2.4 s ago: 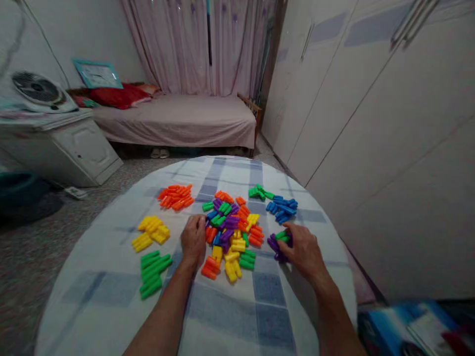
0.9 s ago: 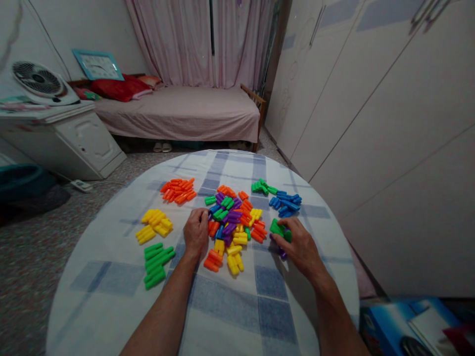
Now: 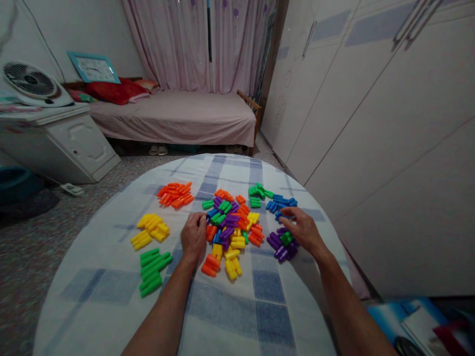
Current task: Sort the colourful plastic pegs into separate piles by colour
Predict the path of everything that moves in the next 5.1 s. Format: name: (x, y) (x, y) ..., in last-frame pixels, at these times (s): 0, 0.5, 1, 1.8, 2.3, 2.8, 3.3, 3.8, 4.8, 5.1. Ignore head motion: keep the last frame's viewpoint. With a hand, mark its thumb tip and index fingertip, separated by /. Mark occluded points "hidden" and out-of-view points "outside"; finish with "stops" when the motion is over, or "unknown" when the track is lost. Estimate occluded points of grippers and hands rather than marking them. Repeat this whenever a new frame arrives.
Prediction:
green peg: (286, 238) (288, 236) (265, 194) (255, 190) (255, 188) hidden hidden hidden hidden hidden
right hand: (281, 217)/(279, 212) (285, 238)/(283, 228) (265, 197)/(266, 190) (253, 197)/(253, 186) (256, 192)/(260, 186) (253, 187)/(254, 183) (230, 213)/(217, 206) (229, 210)/(219, 203) (232, 205)/(234, 202) (232, 207)/(236, 203)

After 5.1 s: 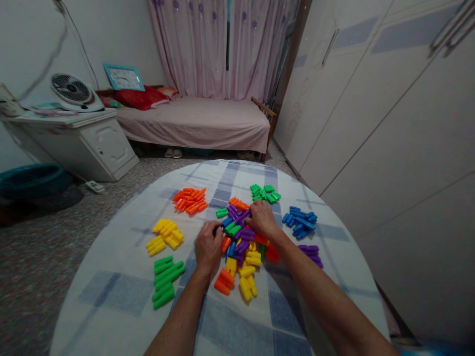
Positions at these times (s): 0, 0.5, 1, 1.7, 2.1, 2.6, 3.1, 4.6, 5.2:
purple peg: (246, 215) (276, 218) (305, 251) hidden hidden hidden hidden hidden hidden
purple peg: hidden (247, 234) (247, 234) (247, 234) (247, 234) (247, 234) (245, 234) (312, 255) hidden
right hand: (246, 218)/(250, 213) (280, 213)/(278, 215) (310, 248)/(308, 247) (293, 257)/(292, 246) (296, 234)/(304, 211) (292, 226)/(297, 208) (243, 223)/(241, 219) (314, 256)/(313, 251) (271, 253)/(267, 252)

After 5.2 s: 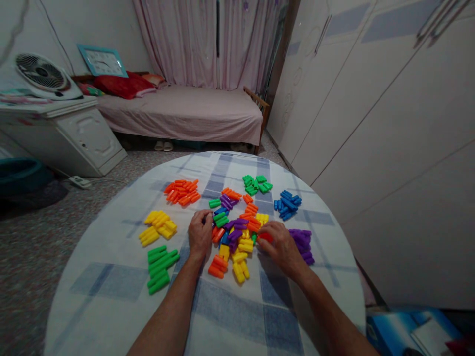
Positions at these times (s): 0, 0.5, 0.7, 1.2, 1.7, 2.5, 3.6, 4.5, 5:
green peg: (254, 238) (254, 236) (259, 231) (261, 194) hidden hidden hidden hidden hidden
green peg: (215, 203) (215, 203) (215, 203) (215, 203) (215, 203) (215, 203) (213, 203) (213, 202) (251, 185)
right hand: (261, 238)/(258, 237) (256, 240)/(249, 236) (256, 240)/(251, 237) (264, 191)/(263, 193) (251, 197)/(250, 193) (229, 211)/(228, 210) (217, 204)/(212, 200) (214, 204)/(212, 202) (251, 184)/(252, 181)

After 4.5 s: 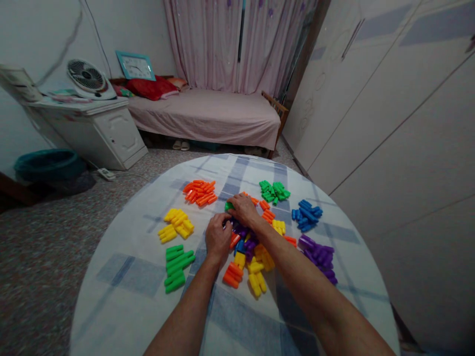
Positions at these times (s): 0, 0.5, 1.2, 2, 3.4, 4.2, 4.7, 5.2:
green peg: (229, 206) (269, 192) hidden hidden hidden hidden hidden hidden
bunch of green pegs: (177, 267) (177, 267) (177, 267) (186, 262) (257, 218) (247, 223) stops
left hand: (228, 222)/(232, 219) (228, 223)/(232, 220) (228, 222)/(233, 217) (196, 262)/(192, 250) (259, 217)/(262, 208) (220, 221)/(224, 218) (230, 230)/(233, 225) (219, 223)/(223, 220)
right hand: (230, 208)/(228, 205) (269, 190)/(270, 187) (279, 234)/(274, 228) (279, 236)/(272, 229) (275, 234)/(270, 229) (258, 236)/(260, 222) (269, 234)/(270, 222) (274, 232)/(270, 224)

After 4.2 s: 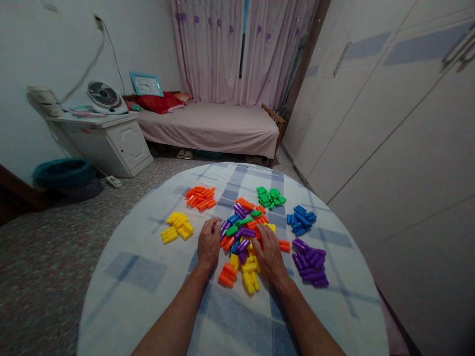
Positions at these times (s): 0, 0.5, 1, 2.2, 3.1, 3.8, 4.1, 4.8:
orange peg: (241, 202) (241, 202) (241, 202) (245, 200) (213, 192) hidden hidden hidden
orange peg: (249, 206) (249, 206) (249, 206) (249, 206) (249, 206) (249, 206) (243, 202) (199, 184)
left hand: (218, 223)/(222, 221) (227, 231)/(230, 227) (217, 225)/(221, 223) (252, 206)/(251, 198) (232, 198)/(231, 200) (228, 200)/(232, 195) (246, 208)/(244, 203) (203, 185)/(199, 183)
right hand: (254, 238)/(255, 225) (264, 236)/(265, 225) (268, 234)/(265, 226) (271, 232)/(265, 229) stops

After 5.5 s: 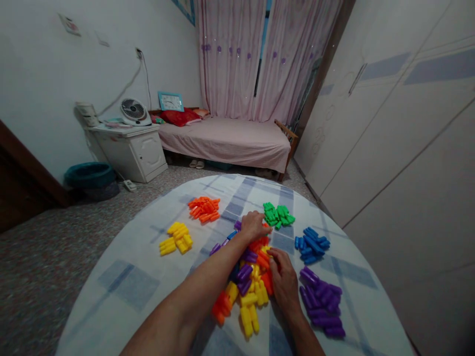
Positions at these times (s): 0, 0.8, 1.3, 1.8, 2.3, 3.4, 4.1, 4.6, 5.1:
orange peg: (266, 226) (219, 202) (219, 209) hidden hidden hidden hidden hidden hidden
purple peg: (250, 256) (250, 256) (250, 256) (250, 256) (250, 256) (238, 270) (235, 267) stops
left hand: (272, 230)/(266, 220) (223, 208)/(225, 207) (227, 236)/(229, 230) (222, 251)/(225, 245) (221, 246)/(225, 245) stops
right hand: (273, 260)/(267, 254) (272, 259)/(266, 254) (273, 259)/(267, 254) (273, 260)/(266, 254) (274, 259)/(268, 253) (246, 278)/(241, 266) (236, 277)/(238, 261) (232, 278)/(233, 259) (234, 275)/(237, 267)

